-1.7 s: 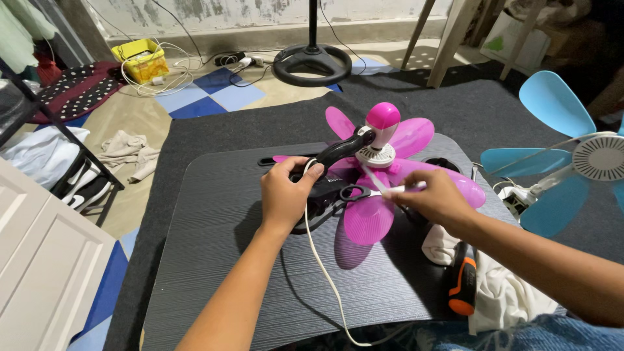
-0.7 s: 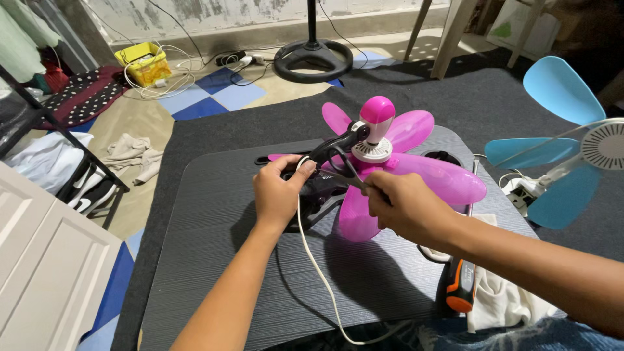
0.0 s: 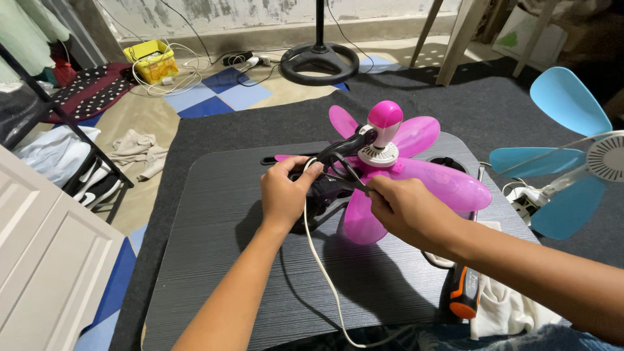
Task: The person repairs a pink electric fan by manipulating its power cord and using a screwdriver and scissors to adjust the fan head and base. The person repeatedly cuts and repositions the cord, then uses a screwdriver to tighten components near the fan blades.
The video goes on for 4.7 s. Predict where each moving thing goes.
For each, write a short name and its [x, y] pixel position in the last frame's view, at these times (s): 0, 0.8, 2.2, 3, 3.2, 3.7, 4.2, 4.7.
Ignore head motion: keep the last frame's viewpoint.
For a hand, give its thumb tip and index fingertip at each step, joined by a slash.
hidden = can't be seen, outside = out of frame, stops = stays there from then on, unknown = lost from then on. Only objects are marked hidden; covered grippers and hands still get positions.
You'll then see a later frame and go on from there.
pink electric clip fan with white cord: [373, 159] [368, 158] [377, 157] [368, 140] [372, 153] [367, 151] stops
black-handled scissors: [359, 184] [345, 201] [352, 193] [338, 172] [338, 184] [334, 181] [338, 217] [339, 203]
left hand: [318, 165]/[313, 161] [316, 166]/[312, 158] [304, 158]/[309, 164] [318, 170]/[316, 159] [321, 168]/[314, 158] [326, 167]/[314, 162] [326, 169]/[314, 163] [320, 169]/[314, 163]
right hand: [374, 201]/[374, 197] [348, 198]/[336, 207] [363, 202]/[356, 188] [368, 183]/[377, 188] [351, 208]/[359, 208] [347, 213]/[364, 210] [350, 214]/[339, 246] [340, 196]/[338, 219]

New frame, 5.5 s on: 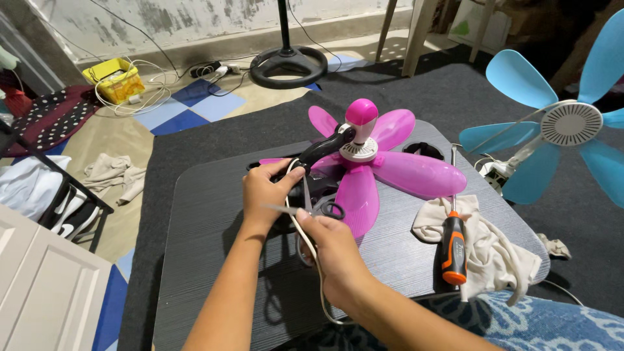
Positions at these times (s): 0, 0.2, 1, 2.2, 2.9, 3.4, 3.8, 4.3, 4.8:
pink electric clip fan with white cord: [355, 154] [354, 154] [349, 151] [352, 151] [349, 150] [351, 152] [352, 150] [355, 149] [353, 130]
black-handled scissors: [310, 212] [316, 214] [320, 202] [333, 190] [322, 187] [328, 193] stops
left hand: [301, 170]/[294, 159] [299, 170]/[294, 160] [300, 190]/[295, 161] [292, 187]/[294, 160] [296, 175]/[294, 158] [300, 177]/[298, 165] [298, 138]/[288, 163] [339, 137]/[321, 161] [316, 125]/[323, 149]
right hand: [301, 211]/[301, 233] [308, 217]/[308, 234] [323, 198]/[315, 211] [333, 195]/[338, 211] [326, 214]/[337, 218] [321, 196]/[320, 213] [322, 201]/[330, 217] [322, 201]/[327, 219] [325, 199]/[321, 212]

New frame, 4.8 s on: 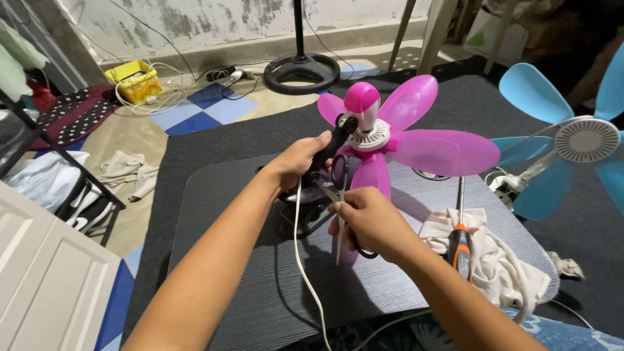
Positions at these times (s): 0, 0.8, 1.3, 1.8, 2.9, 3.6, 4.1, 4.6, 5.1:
pink electric clip fan with white cord: [366, 138] [360, 121] [353, 120] [358, 110] [320, 62] [318, 54] [317, 57] stops
black-handled scissors: [340, 200] [343, 202] [336, 202] [334, 199] [325, 199] [329, 183] [328, 189] [336, 203] [340, 208]
left hand: [328, 132]/[335, 155] [322, 109]/[339, 122] [334, 62]/[348, 117] [331, 52]/[357, 86] [276, 80]/[311, 56] [276, 81]/[308, 54] [279, 82]/[311, 55] stops
right hand: [335, 205]/[331, 218] [338, 206]/[340, 225] [334, 209]/[336, 227] [332, 206]/[335, 218] [336, 203]/[337, 193] [356, 168]/[328, 149] [327, 190]/[327, 147] [334, 178]/[327, 177] [364, 197]/[341, 213]

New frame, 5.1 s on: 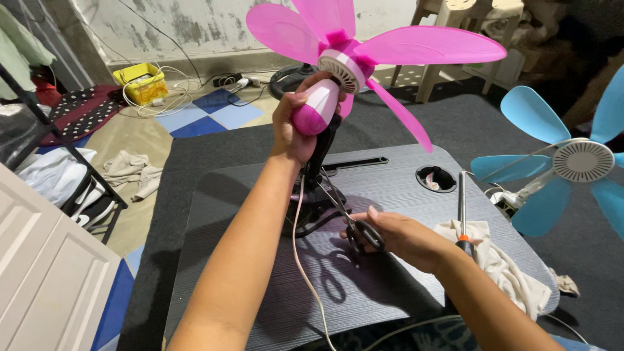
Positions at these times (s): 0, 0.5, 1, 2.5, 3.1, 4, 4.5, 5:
pink electric clip fan with white cord: [337, 75] [338, 74] [337, 75] [335, 75] [338, 78] [347, 88] stops
black-handled scissors: [347, 216] [348, 224] [342, 226] [383, 210] [359, 216] [363, 213] [356, 205] [357, 199]
left hand: [301, 95]/[328, 73] [300, 95]/[328, 74] [299, 95]/[327, 74] [296, 97]/[324, 73] [300, 98]/[327, 76] [314, 94]/[336, 85] [315, 96]/[341, 86] [315, 95]/[341, 82]
right hand: [371, 207]/[347, 222] [354, 230]/[342, 227] [371, 220]/[364, 217] [377, 220]/[376, 226] [346, 220]/[336, 213] [346, 210]/[329, 217] [341, 208]/[337, 213] [353, 199]/[353, 188]

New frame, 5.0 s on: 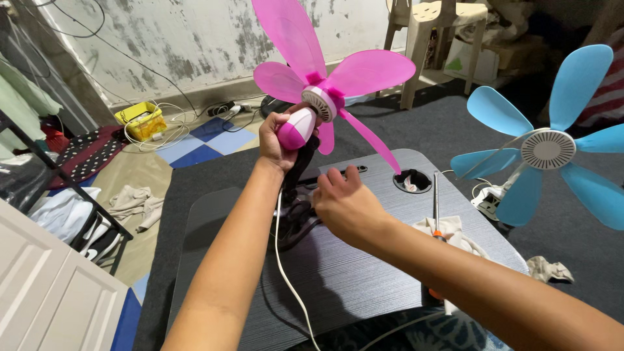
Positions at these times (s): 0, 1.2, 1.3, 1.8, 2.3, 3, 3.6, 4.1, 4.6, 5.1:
pink electric clip fan with white cord: [316, 105] [313, 105] [313, 104] [313, 108] [320, 117] [337, 166] [366, 161] stops
black-handled scissors: [308, 202] [304, 204] [305, 207] [356, 222] [379, 261] stops
left hand: [286, 116]/[309, 102] [283, 116]/[306, 102] [284, 117]/[305, 102] [283, 117]/[307, 103] [295, 122]/[312, 112] [290, 152]/[304, 159] [257, 198]/[257, 196] [255, 187]/[254, 181] [328, 185]/[329, 179] [330, 194]/[331, 187]
right hand: [328, 205]/[328, 195] [330, 215]/[335, 211] [332, 216]/[335, 209] [351, 212]/[359, 202] [297, 195]/[292, 184] [322, 194]/[317, 181] [352, 194]/[346, 176] [352, 202]/[346, 179] stops

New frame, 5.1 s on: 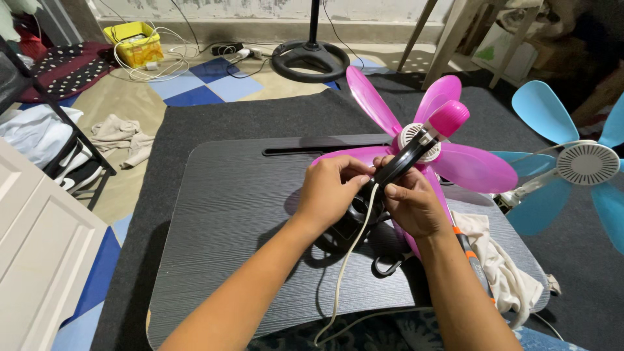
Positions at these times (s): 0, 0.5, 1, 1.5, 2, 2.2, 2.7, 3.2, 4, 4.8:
pink electric clip fan with white cord: [416, 147] [412, 158] [394, 161] [383, 166] [380, 166] stops
black-handled scissors: [400, 259] [400, 259] [400, 259] [425, 254] [445, 227] [421, 200] [398, 182] [395, 180] [391, 166] [388, 163]
left hand: [367, 177]/[369, 169] [368, 191]/[358, 161] [336, 176]/[330, 155] [317, 180]/[315, 154] [341, 178]/[322, 153] [365, 175]/[345, 154] [366, 160]/[348, 158] [365, 162]/[359, 138] [363, 164]/[361, 138] [356, 164]/[362, 140]
right hand: [391, 190]/[385, 161] [375, 179]/[371, 166] [451, 212]/[447, 202] [429, 274]/[424, 243] [451, 242]/[442, 232] [431, 204]/[410, 206] [401, 184]/[384, 190] [401, 185]/[385, 190] [398, 186]/[395, 183] [402, 168]/[404, 178]

